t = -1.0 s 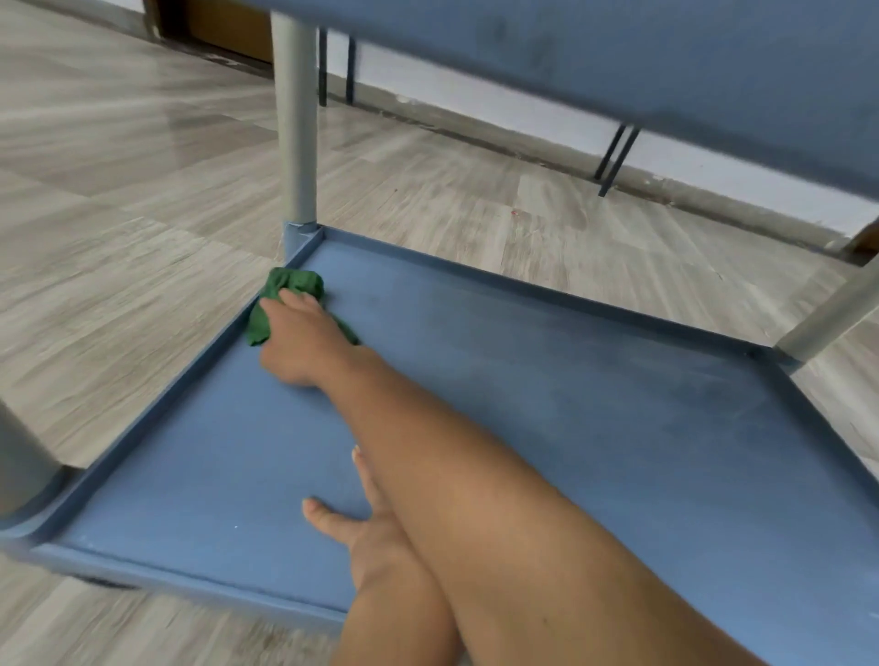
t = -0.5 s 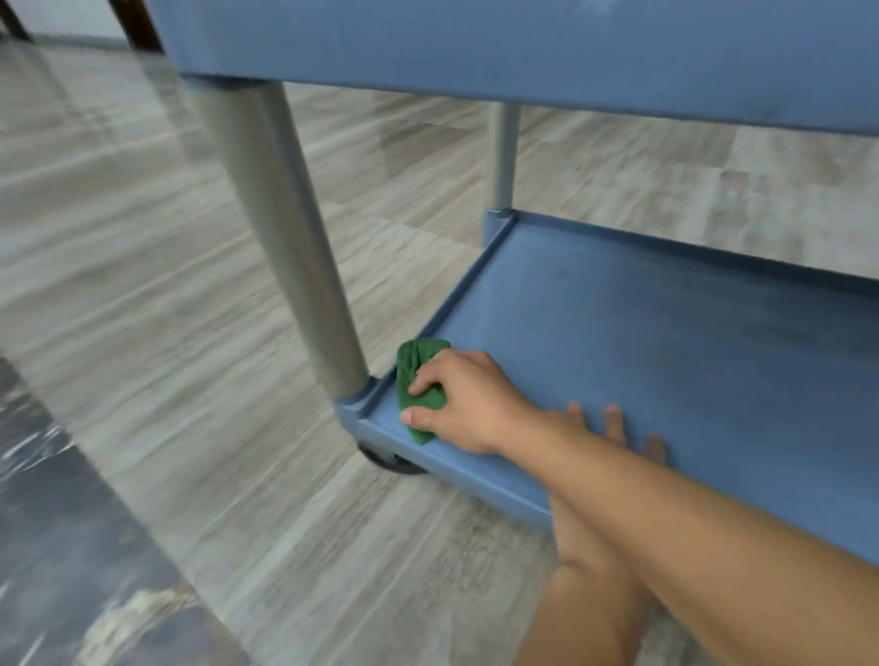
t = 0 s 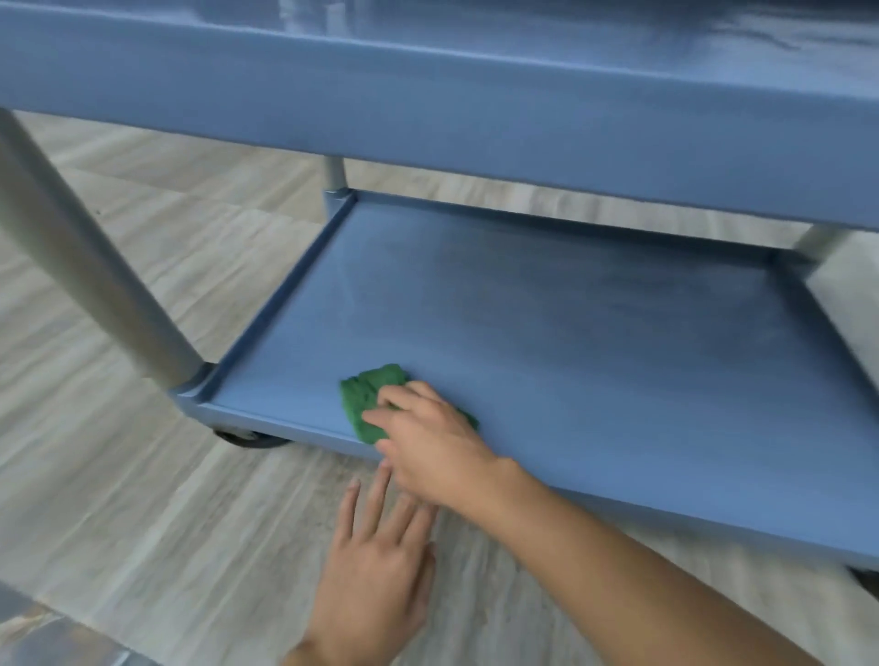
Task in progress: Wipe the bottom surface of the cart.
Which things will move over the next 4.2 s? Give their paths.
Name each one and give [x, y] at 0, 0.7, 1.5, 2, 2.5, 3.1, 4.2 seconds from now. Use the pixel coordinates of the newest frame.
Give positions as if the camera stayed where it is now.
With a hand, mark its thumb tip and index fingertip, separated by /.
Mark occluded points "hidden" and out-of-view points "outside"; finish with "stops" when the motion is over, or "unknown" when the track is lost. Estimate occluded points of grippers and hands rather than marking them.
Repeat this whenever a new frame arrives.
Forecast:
green cleaning cloth: [383, 402] outside hidden hidden hidden hidden hidden
left hand: [444, 536]/[442, 488] [674, 568]/[644, 569] unknown
right hand: [382, 450]/[370, 424] outside unknown

